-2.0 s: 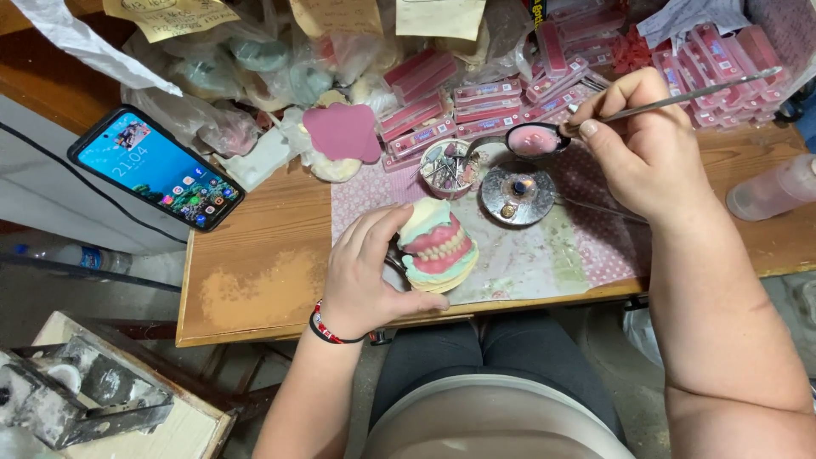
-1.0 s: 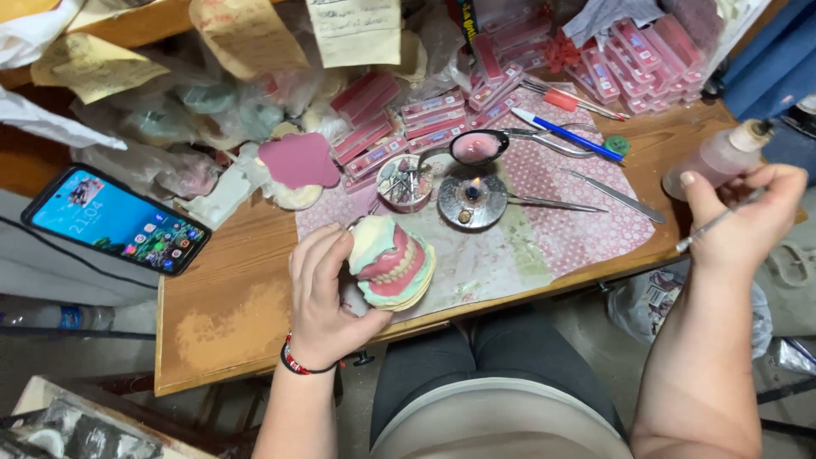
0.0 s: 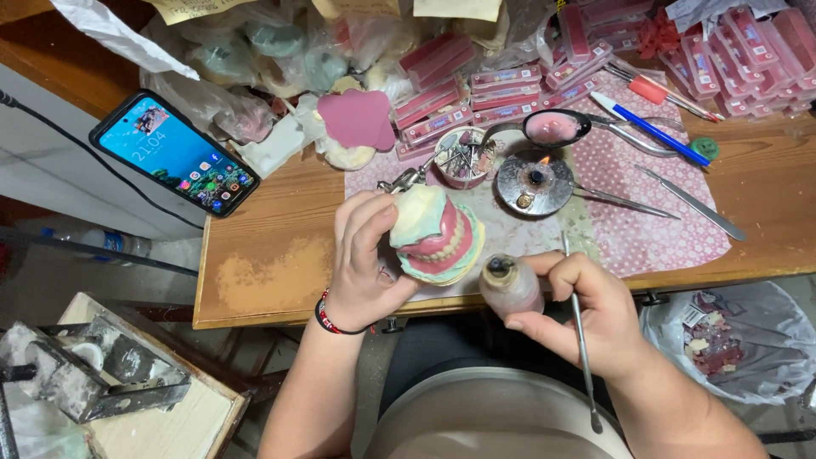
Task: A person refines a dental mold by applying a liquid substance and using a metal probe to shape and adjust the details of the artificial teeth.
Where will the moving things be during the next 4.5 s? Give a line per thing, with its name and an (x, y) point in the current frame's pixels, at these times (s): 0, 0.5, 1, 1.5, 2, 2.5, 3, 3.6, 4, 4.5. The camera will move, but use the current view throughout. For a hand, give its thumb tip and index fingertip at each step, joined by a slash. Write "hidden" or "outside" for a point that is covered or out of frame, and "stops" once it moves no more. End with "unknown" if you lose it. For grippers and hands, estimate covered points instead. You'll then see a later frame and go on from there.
denture mold on metal articulator: (433, 236) (436, 244) (438, 252) (444, 257) (437, 243) (438, 252) (438, 261) (439, 245) stops
long metal probe: (580, 331) (590, 322) (594, 318) (601, 324) (606, 329) (598, 311) (597, 303) (609, 307) (588, 318) (578, 319)
translucent plastic torch bottle: (510, 287) (518, 272) (521, 264) (526, 268) (529, 283) (519, 260) (521, 254) (539, 251) (516, 262) (508, 265)
left hand: (431, 262)/(396, 209) (432, 266)/(398, 226) (429, 264)/(405, 242) (429, 266)/(418, 255) (432, 273)/(396, 208) (432, 302)/(409, 210) (428, 313)/(406, 217) (440, 297)/(403, 214) (447, 290)/(409, 212) (443, 298)/(407, 222)
right hand: (509, 317)/(567, 306) (522, 302)/(572, 296) (526, 296)/(577, 291) (534, 300)/(585, 297) (531, 313)/(587, 306) (525, 289)/(581, 288) (528, 281)/(581, 277) (541, 278)/(597, 282) (514, 287)/(572, 297) (513, 295)/(570, 295)

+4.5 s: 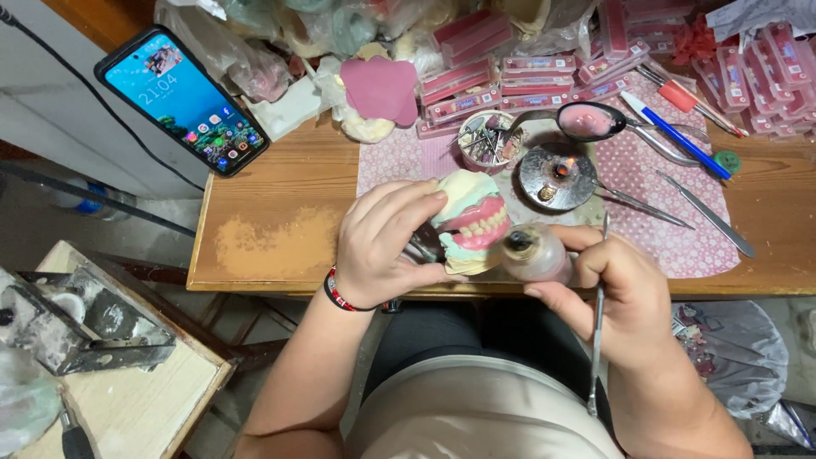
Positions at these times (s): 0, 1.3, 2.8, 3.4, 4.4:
denture mold on metal articulator: (469, 222) (490, 237) (490, 223) (486, 213) (483, 212)
long metal probe: (599, 315) (628, 316) (789, 287) (609, 232) (636, 195)
translucent plastic torch bottle: (533, 255) (554, 249) (792, 211) stops
left hand: (465, 281)/(438, 200) (462, 292)/(487, 199) (483, 285)/(460, 197) (484, 268)/(455, 190) (478, 254)/(454, 189)
right hand: (534, 286)/(593, 291) (561, 281)/(627, 287) outside (555, 209)/(545, 201) (536, 197)/(567, 194)

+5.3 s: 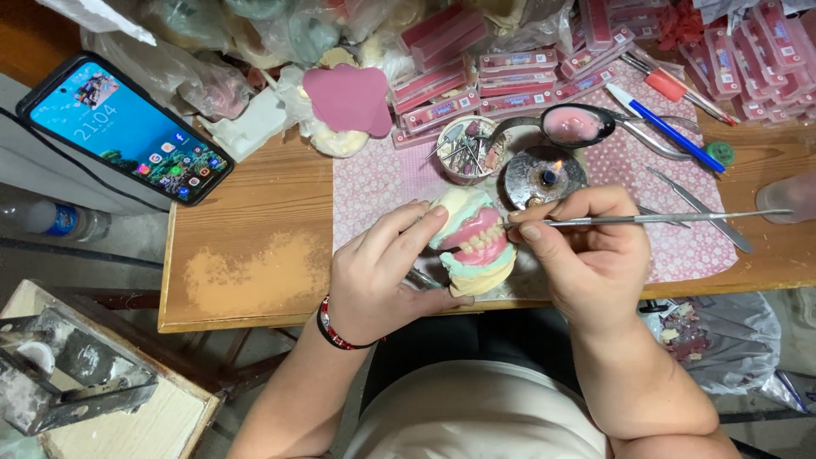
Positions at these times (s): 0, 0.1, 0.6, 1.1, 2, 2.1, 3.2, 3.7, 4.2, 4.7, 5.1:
long metal probe: (645, 219) (644, 220) (648, 227) (646, 234) (646, 232) (647, 230) (645, 249) (639, 261) stops
right hand: (529, 225)/(565, 219) (528, 225)/(564, 219) (527, 234)/(562, 228) (526, 232)/(558, 231) (529, 229)/(561, 226) (530, 230)/(562, 225) (524, 239)/(558, 235) (519, 238)/(550, 243) stops

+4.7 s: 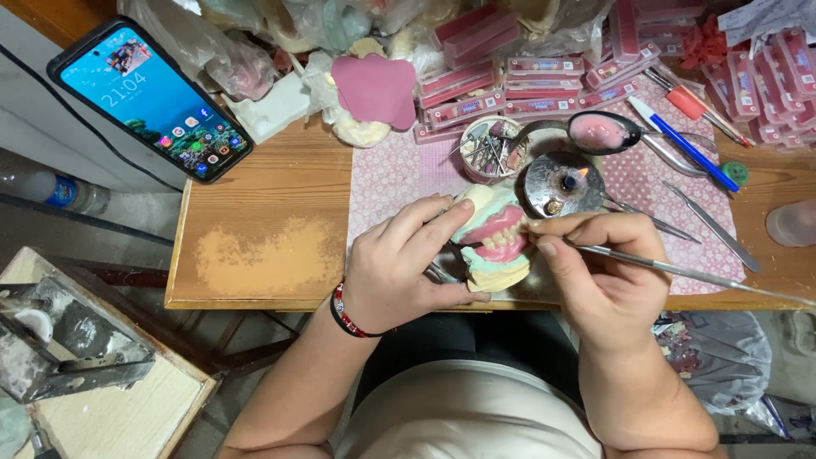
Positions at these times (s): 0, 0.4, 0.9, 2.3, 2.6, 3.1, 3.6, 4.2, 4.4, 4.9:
long metal probe: (667, 268) (665, 271) (666, 273) (644, 299) (649, 294) (623, 318) (620, 321) (625, 317) (625, 319) (636, 310)
right hand: (547, 241)/(580, 245) (546, 238)/(576, 242) (546, 250)/(579, 250) (535, 245)/(560, 259) (531, 249)/(566, 258) (517, 254)/(550, 270) (514, 257)/(547, 275) (518, 255)/(545, 266) (517, 256)/(545, 268) (526, 253)/(554, 266)

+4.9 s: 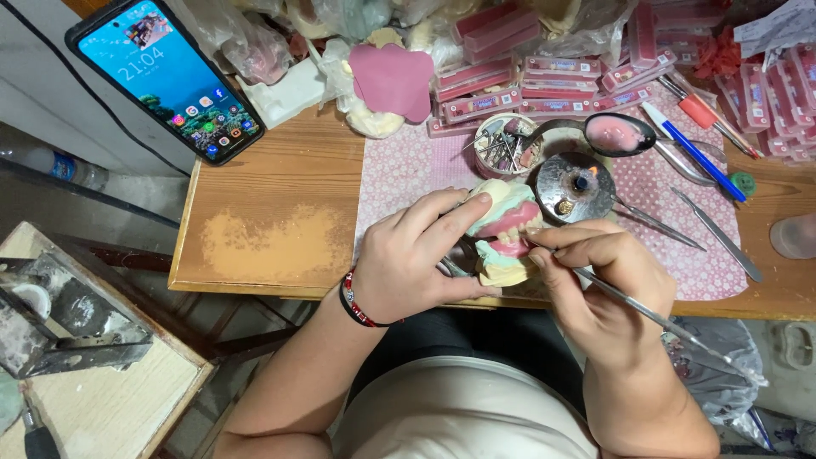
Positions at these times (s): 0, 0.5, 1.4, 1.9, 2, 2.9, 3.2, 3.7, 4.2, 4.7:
long metal probe: (646, 312) (647, 307) (618, 326) (604, 332) (605, 331) (637, 314) (666, 273) (791, 158) (794, 94) (787, 81)
right hand: (538, 251)/(566, 266) (537, 247)/(565, 265) (518, 258)/(555, 275) (511, 261)/(540, 277) (509, 262)/(538, 277) (526, 250)/(551, 265) (544, 249)/(578, 249) (661, 134)/(703, 132) (658, 117)/(686, 114) (661, 109)/(696, 111)

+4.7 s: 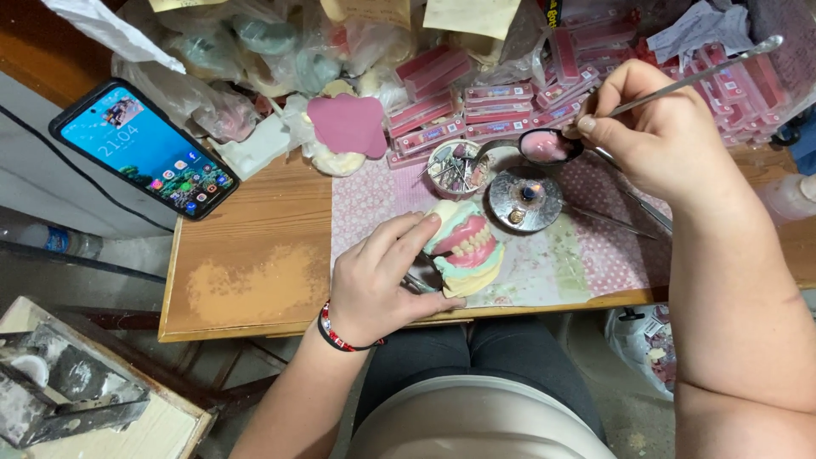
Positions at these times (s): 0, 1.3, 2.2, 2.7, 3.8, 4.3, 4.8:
denture mold on metal articulator: (463, 249) (495, 271) (475, 264) (476, 269) (467, 267) (464, 272) (487, 266)
long metal probe: (673, 87) (779, 252) (605, 314) (611, 317) (619, 320) (603, 295) (642, 300)
translucent plastic torch bottle: (791, 196) (780, 204) (553, 284) (559, 286) (566, 289) (543, 275) (589, 272)
left hand: (469, 304)/(435, 223) (466, 328)/(478, 230) (447, 277)/(495, 222) (439, 274)/(493, 223) (424, 270)/(480, 213) (440, 302)/(482, 213) (460, 314)/(480, 214)
right hand: (581, 121)/(607, 120) (746, 216)/outside (548, 322)/(557, 255) (552, 323)/(566, 258) (560, 330)/(579, 261) (544, 317)/(546, 245) (585, 308)/(604, 246)

